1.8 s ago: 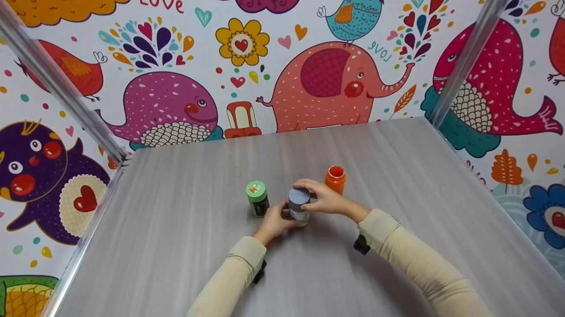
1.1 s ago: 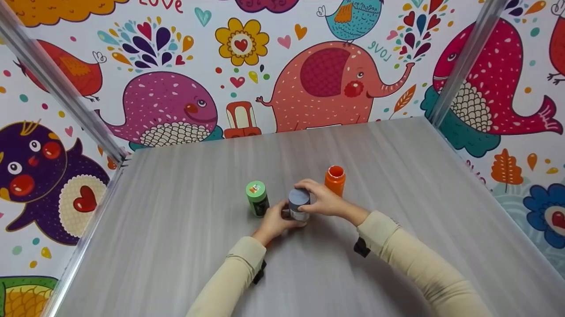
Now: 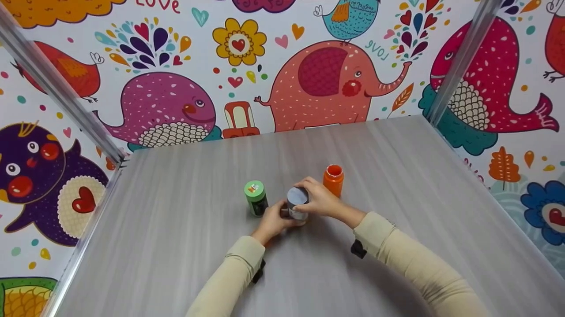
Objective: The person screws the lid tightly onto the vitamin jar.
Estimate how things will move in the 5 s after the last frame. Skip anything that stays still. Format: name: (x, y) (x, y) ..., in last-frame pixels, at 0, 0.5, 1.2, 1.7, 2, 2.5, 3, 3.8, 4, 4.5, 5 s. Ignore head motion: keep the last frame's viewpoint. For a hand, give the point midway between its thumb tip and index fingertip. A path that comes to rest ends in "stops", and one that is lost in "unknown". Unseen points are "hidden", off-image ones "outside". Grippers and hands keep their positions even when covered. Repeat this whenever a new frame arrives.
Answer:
right hand: (293, 202) (298, 201) (297, 199) (296, 201) (296, 202) (295, 200) (298, 200) (295, 202) (299, 202) stops

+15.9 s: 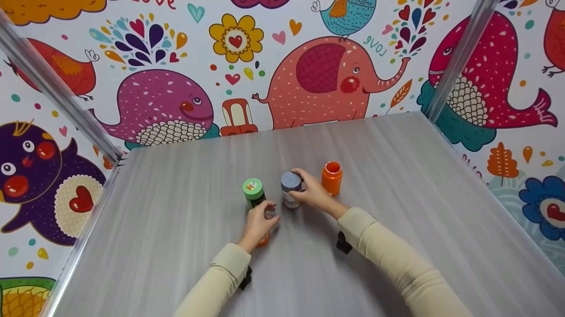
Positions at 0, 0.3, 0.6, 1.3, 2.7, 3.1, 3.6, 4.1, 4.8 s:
orange vitamin bottle: (331, 179) (331, 179) (331, 179) (331, 179) (309, 208) (304, 218) stops
orange bottle lid: (263, 242) (263, 242) (263, 242) (259, 235) (261, 231) (265, 227) (279, 214) (283, 207) (296, 201)
left hand: (278, 216) (277, 219) (274, 220) (264, 233) (264, 233) (267, 228) (281, 216) (284, 208) (299, 204)
right hand: (290, 186) (289, 183) (293, 180) (336, 177) (309, 207) (302, 216) stops

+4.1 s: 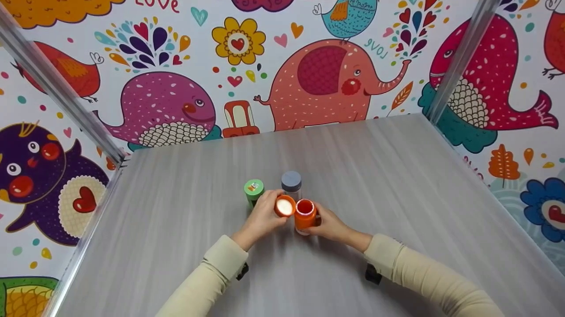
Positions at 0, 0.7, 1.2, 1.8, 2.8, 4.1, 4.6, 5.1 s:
orange bottle lid: (284, 206) (296, 200) (305, 207) stops
left hand: (285, 209) (301, 204) (309, 209) (308, 212) (303, 210) (306, 209) (308, 207) (302, 210)

